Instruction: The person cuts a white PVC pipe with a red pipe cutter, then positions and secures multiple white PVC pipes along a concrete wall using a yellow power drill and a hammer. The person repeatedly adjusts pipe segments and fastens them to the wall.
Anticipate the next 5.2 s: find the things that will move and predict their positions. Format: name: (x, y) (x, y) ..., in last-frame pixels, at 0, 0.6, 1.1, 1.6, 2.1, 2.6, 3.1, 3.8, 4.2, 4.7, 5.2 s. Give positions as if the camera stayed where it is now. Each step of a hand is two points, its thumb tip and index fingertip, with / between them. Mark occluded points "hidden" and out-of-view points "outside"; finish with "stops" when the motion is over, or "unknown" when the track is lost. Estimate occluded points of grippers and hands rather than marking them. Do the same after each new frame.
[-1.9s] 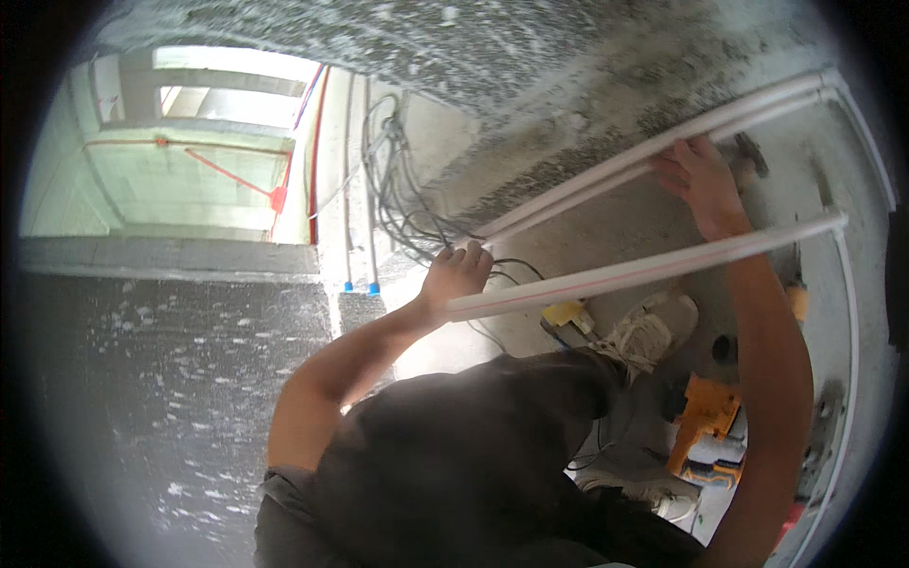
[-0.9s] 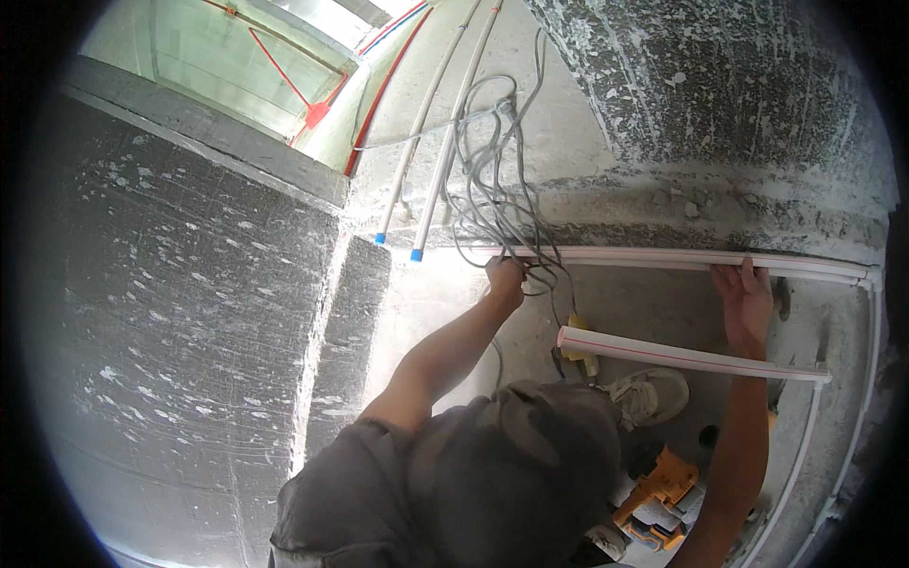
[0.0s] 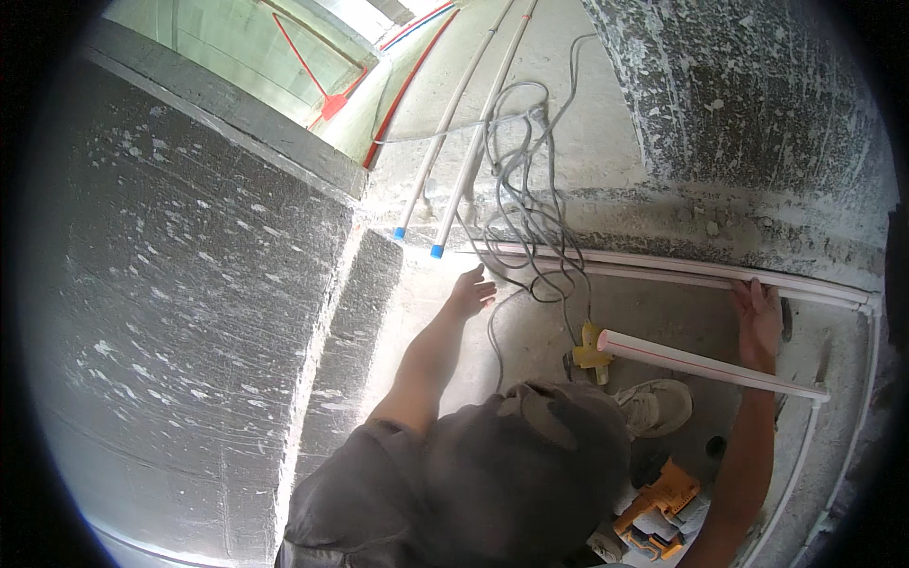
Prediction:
wooden-handled hammer: (783, 330) (783, 330) (783, 330) (783, 330) (783, 330) (783, 330) (783, 330) (816, 334) (819, 325) (820, 300) (815, 301)
left hand: (475, 267)/(487, 274) (470, 247)/(473, 246) (528, 266)/(522, 262) (773, 397)/(774, 363) (713, 355)/(724, 329) (774, 314)/(798, 298) (820, 291)/(840, 279) (857, 277)/(867, 286) (856, 278)/(863, 283) (853, 275)/(875, 287) (856, 276)/(877, 288)
right hand: (759, 282)/(756, 272) (753, 294)/(758, 275) (732, 289)/(746, 259) (746, 311)/(742, 298) (775, 357)/(764, 350) (817, 367)/(820, 362) (782, 336)/(777, 334) (832, 328)/(827, 321) (836, 311)/(830, 310) (835, 296)/(826, 295) (833, 296)/(824, 292)

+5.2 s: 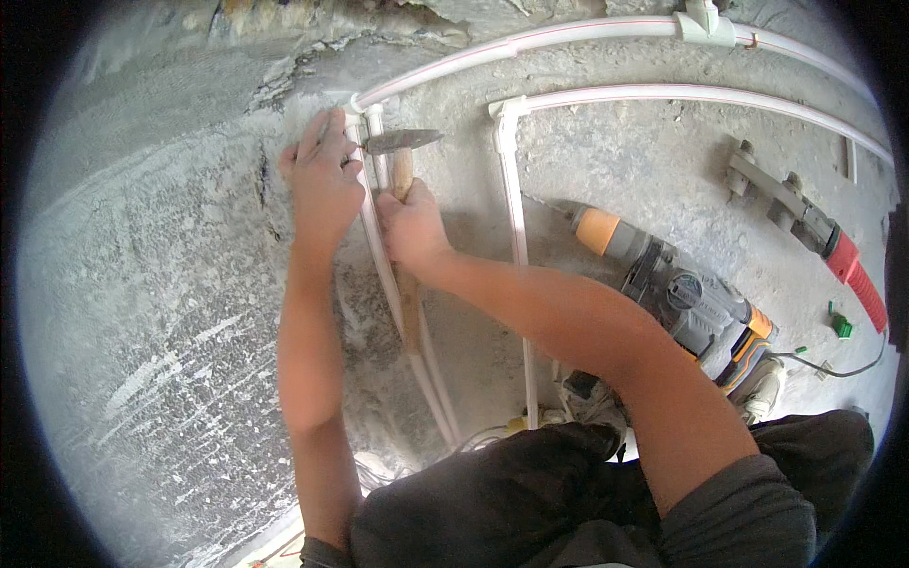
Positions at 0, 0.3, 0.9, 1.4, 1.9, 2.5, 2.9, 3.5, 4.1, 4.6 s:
L-shaped white pipe with elbow: (689, 92) (689, 92) (689, 92) (689, 92) (689, 92) (761, 105) (789, 138) hidden hidden hidden
wooden-handled hammer: (405, 224) (410, 220) (467, 248) stops
left hand: (350, 162)/(340, 114) (355, 163)/(346, 116) (365, 139)/(351, 137) (380, 137)/(359, 124) (405, 83)/(388, 72) (515, 216)/(512, 220) (450, 256)/(452, 268) (276, 286)/(267, 263) (188, 124)/(172, 98) (223, 94)/(215, 90)
right hand: (388, 190)/(397, 194) (391, 201)/(407, 198) (506, 52)/(512, 64) (501, 29)/(505, 50) (535, 92)/(539, 97) (882, 251)/(879, 227) unknown

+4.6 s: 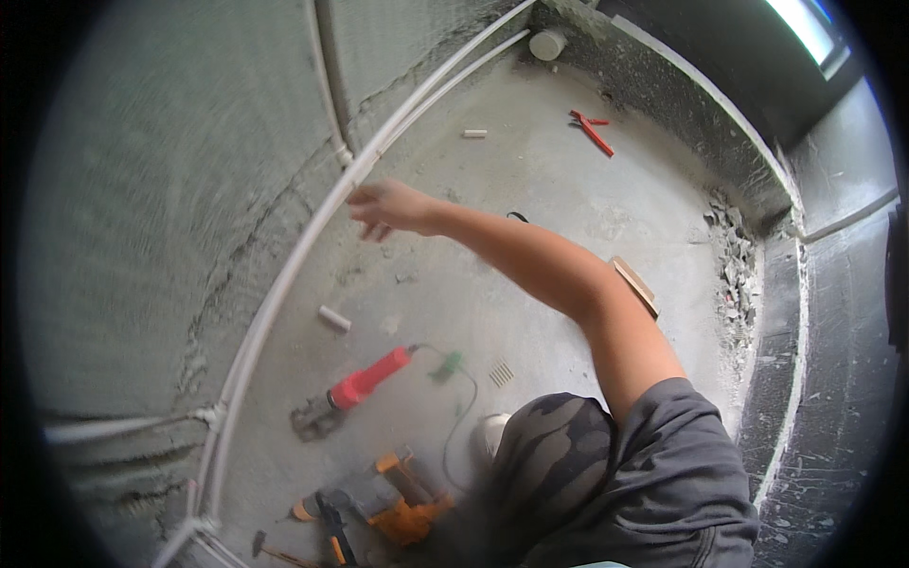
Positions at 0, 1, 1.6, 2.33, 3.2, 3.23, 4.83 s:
L-shaped white pipe with elbow: (291, 270) (394, 198) (384, 210) (412, 319) (413, 197) (421, 211) hidden
left hand: (139, 547)/(133, 546) (302, 430)/(284, 432) (278, 421)/(258, 420) (158, 435)/(129, 418) unknown
right hand: (353, 208)/(350, 206) (575, 163)/(586, 148) (468, 167)/(475, 163) (394, 215)/(377, 208) (584, 127)/(579, 130) (587, 131)/(582, 139) (705, 245)/(705, 248)

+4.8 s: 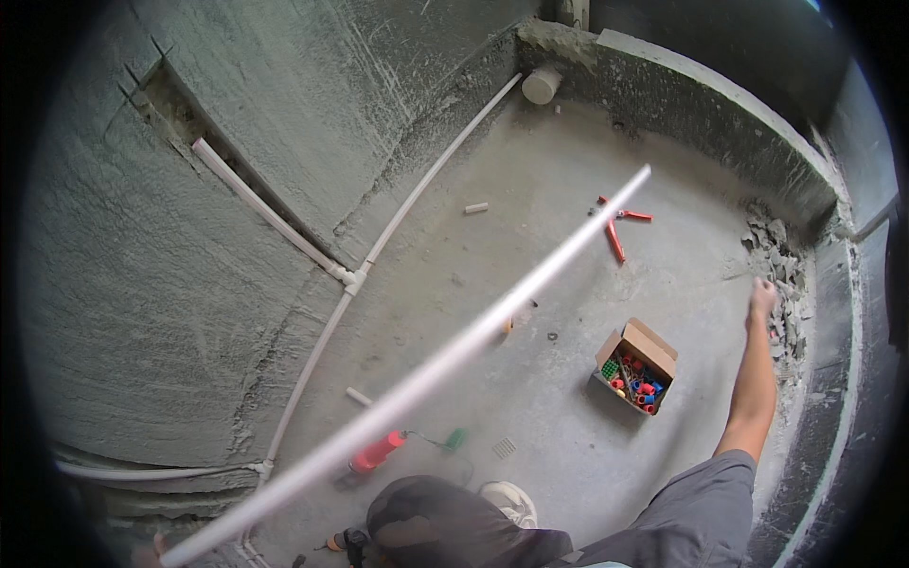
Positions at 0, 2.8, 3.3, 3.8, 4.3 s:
L-shaped white pipe with elbow: hidden (225, 469) (62, 419) hidden hidden
right hand: (757, 277)/(758, 280) (458, 78)/(372, 119) unknown

